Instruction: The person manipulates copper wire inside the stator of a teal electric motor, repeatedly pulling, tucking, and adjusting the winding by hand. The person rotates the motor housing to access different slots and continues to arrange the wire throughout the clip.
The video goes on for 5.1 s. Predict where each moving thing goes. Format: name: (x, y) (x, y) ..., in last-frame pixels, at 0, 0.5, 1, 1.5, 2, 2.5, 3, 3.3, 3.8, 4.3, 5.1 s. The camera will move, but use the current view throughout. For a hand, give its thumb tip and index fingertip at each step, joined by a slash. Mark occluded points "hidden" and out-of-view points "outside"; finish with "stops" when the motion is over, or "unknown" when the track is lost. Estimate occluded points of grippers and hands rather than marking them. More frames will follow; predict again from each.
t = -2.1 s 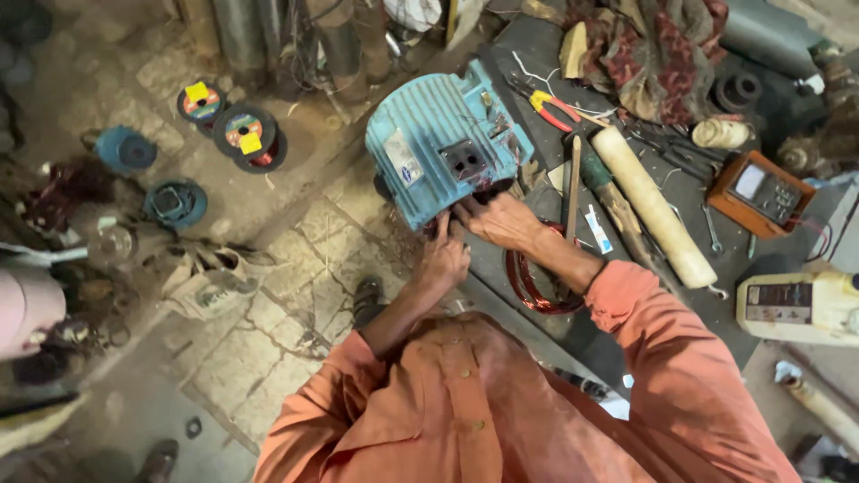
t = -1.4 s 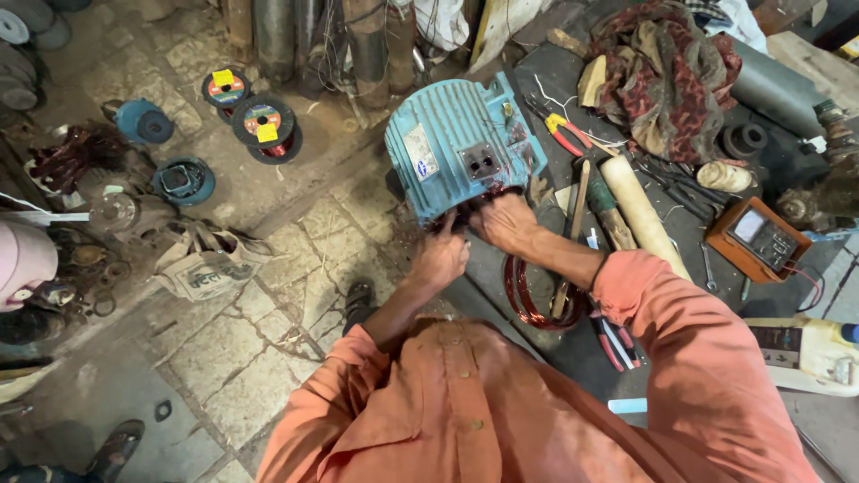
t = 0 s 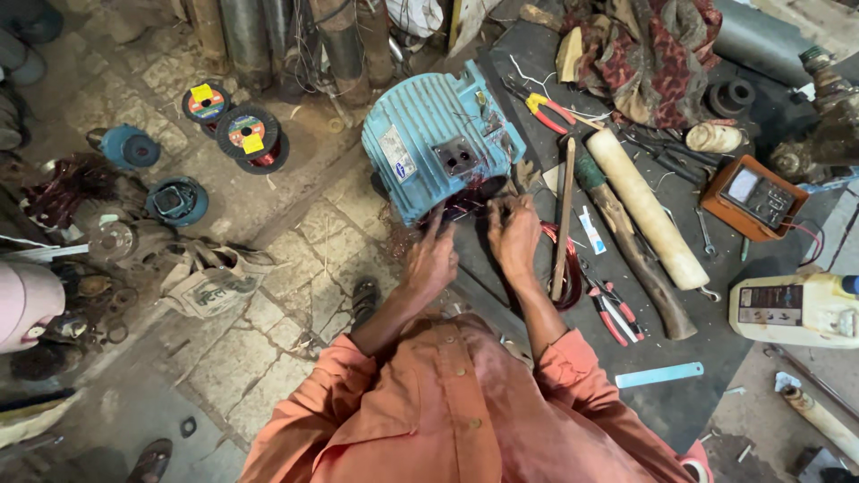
copper winding wire: (466, 204) (467, 205) (467, 210) (466, 216) (471, 213) (468, 219) (470, 219) (452, 176) (428, 118) (429, 149) (435, 160)
left hand: (450, 253)/(451, 222) (453, 254)/(460, 218) (480, 244)/(477, 229) (477, 240)/(486, 233) (496, 272)/(497, 264) (415, 241)/(417, 237) (363, 109)/(377, 107) (399, 115)/(411, 103) (436, 112)/(443, 107) (441, 99)/(449, 111) (438, 123)/(458, 115)
right hand: (494, 203)/(501, 201) (496, 203)/(493, 201) (492, 201)/(489, 208) (494, 206)/(490, 209) (498, 207)/(496, 211) (505, 221)/(503, 216) (483, 235)/(482, 219) (457, 219)/(463, 221) (434, 226)/(451, 213) (436, 270)/(452, 259) (459, 254)/(461, 250)

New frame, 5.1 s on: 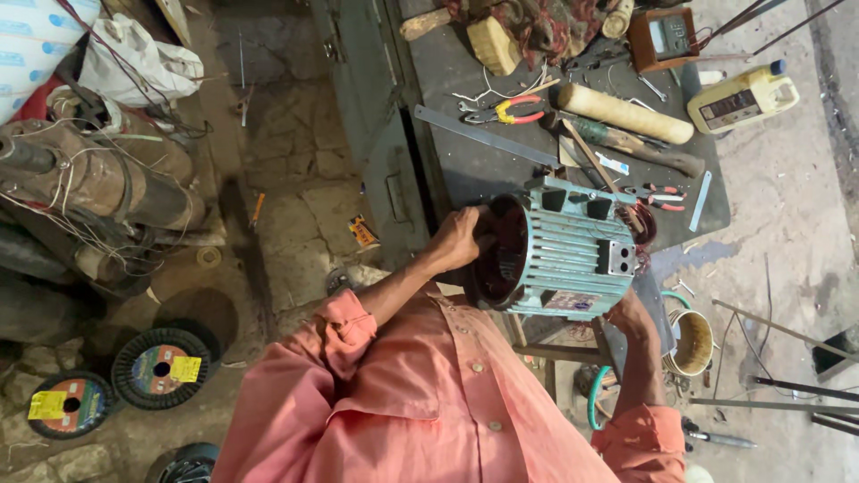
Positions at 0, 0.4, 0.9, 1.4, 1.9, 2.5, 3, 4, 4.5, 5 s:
left hand: (493, 239)/(489, 213) (474, 237)/(475, 216) (480, 224)/(479, 213) (500, 223)/(500, 217) (502, 224)/(499, 223) (510, 226)/(509, 226) (503, 227)/(501, 227) (516, 231)/(513, 224) (503, 223)/(498, 221) (508, 243)/(491, 226)
right hand: (593, 288)/(585, 282) (580, 290)/(574, 278) (591, 284)/(584, 276) (579, 274)/(571, 267) (601, 250)/(591, 239) (587, 254)/(576, 234) (585, 231)/(580, 232) (639, 242)/(644, 236) (672, 245)/(670, 243) (695, 276)/(648, 272)

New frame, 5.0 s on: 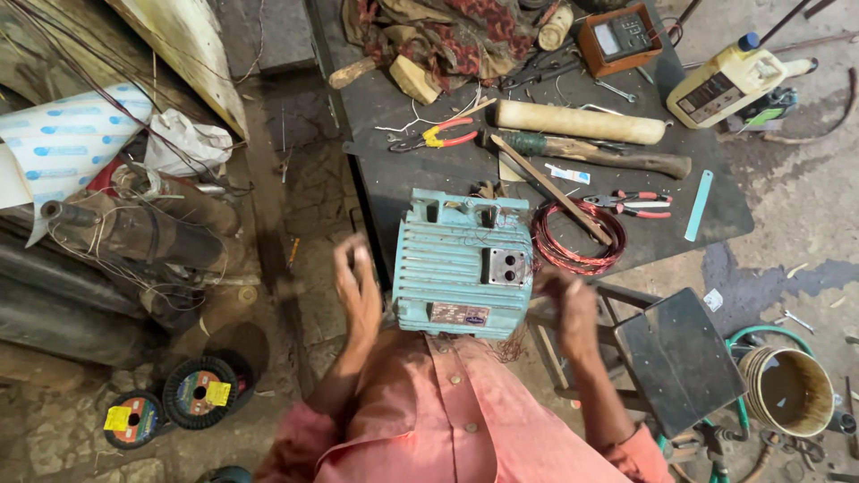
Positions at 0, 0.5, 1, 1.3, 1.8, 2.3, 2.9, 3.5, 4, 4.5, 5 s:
teal electric motor housing: (462, 268) (466, 265) (465, 273) (469, 266) (477, 258) (459, 240) (466, 247) (476, 243) (470, 238) (468, 249) (457, 245)
dark round metal pulley: outside outside outside outside outside outside outside (460, 139) (455, 145) hidden hidden
red and brown patterned rag: (440, 34) (440, 34) (440, 34) (440, 34) (440, 34) (440, 34) outside (416, 18) (412, 4) (420, 114) (420, 114)
left hand: (367, 255)/(363, 241) (432, 304)/(418, 286) (432, 286)/(410, 297) (427, 257)/(409, 275) (428, 252)/(413, 275) (411, 253)/(407, 245) (423, 246)/(416, 262) (426, 243)/(409, 266) (419, 236)/(402, 260) (417, 232)/(401, 258) (427, 224)/(415, 250)
right hand: (566, 278)/(533, 279) (502, 307)/(501, 303) (518, 278)/(520, 274) (516, 245)/(517, 255) (558, 168)/(560, 194) outside outside (468, 158)/(468, 144) (465, 182)/(445, 175) (512, 170)/(496, 161) (435, 279)/(427, 211)

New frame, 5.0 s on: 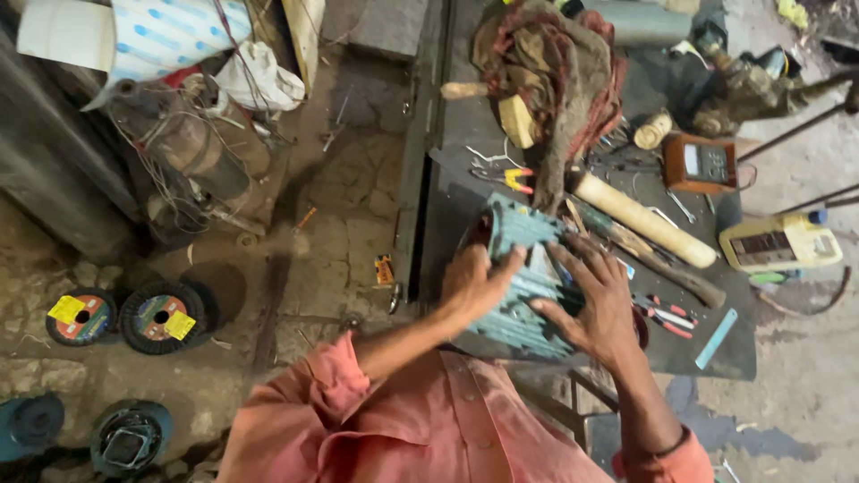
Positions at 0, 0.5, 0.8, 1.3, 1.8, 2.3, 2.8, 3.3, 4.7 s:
teal electric motor housing: (526, 282) (521, 277) (516, 283) (537, 311) stops
copper winding wire: hidden hidden hidden (509, 294) (507, 313) (502, 310) (502, 305) (498, 305) (493, 313)
left hand: (523, 252)/(488, 269) (528, 254)/(494, 281) (520, 242)/(497, 266) (449, 295)/(461, 275) (482, 309)/(489, 297) (478, 308)/(491, 295) (479, 306)/(491, 287) (464, 286)/(489, 288) (479, 304)/(475, 296)
right hand: (529, 305)/(551, 243) (531, 301)/(557, 246) (531, 293)/(554, 241) (674, 317)/(650, 311) (636, 337)/(613, 332) (637, 340)/(614, 333) (634, 343)/(611, 336) (629, 338)/(606, 329) (628, 352)/(603, 342)

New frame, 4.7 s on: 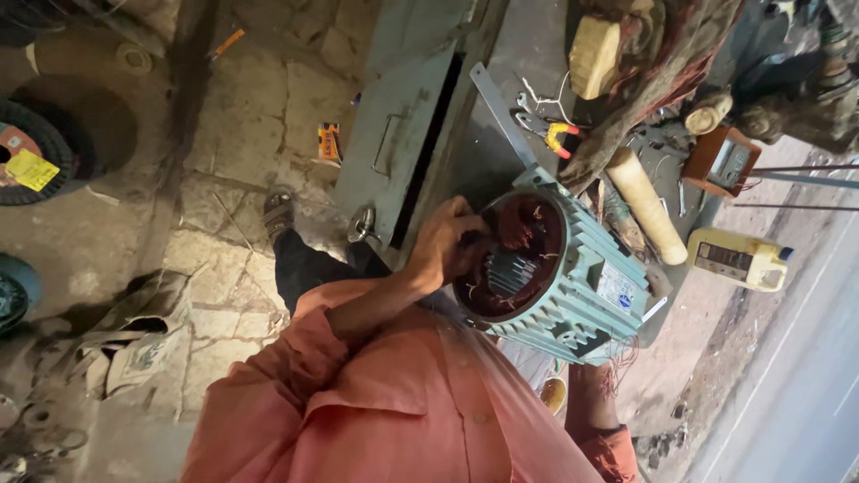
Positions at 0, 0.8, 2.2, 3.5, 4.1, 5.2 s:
copper winding wire: (491, 250) (499, 252) (509, 250) (513, 248) (502, 243) (511, 253)
left hand: (485, 242)/(482, 232) (492, 253)/(499, 224) (506, 248)/(507, 235) (507, 248)/(511, 233) (500, 245)/(502, 229) (513, 254)/(508, 242)
right hand: (617, 297)/(593, 284) (610, 304)/(587, 288) (628, 302)/(601, 285) (623, 298)/(604, 283) (616, 281)/(600, 266) (577, 325)/(578, 302)

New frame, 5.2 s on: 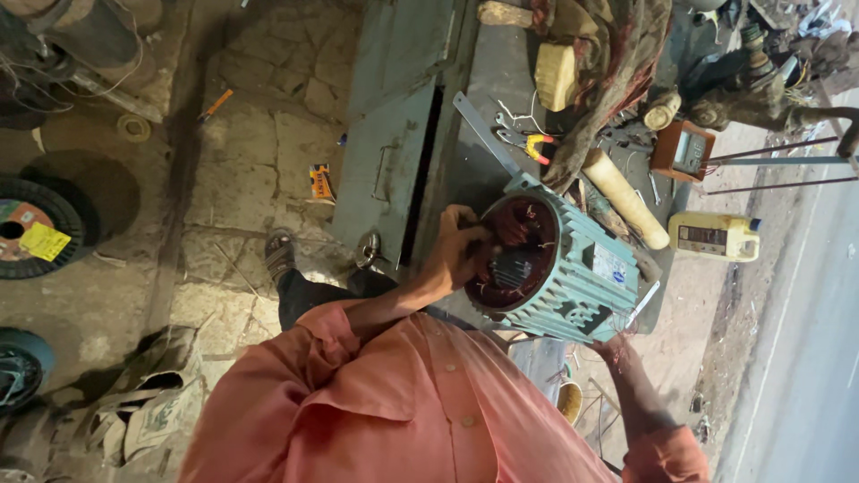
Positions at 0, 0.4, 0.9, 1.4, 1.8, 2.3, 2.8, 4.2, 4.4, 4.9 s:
left hand: (493, 252)/(487, 240) (484, 248)/(481, 240) (489, 254)/(485, 246) (480, 253)/(491, 240) (475, 256)/(492, 238) (491, 252)/(486, 240) (480, 250)/(473, 239) (475, 265)/(472, 246) stops
right hand: (566, 316)/(566, 292) (596, 282)/(580, 266) unknown

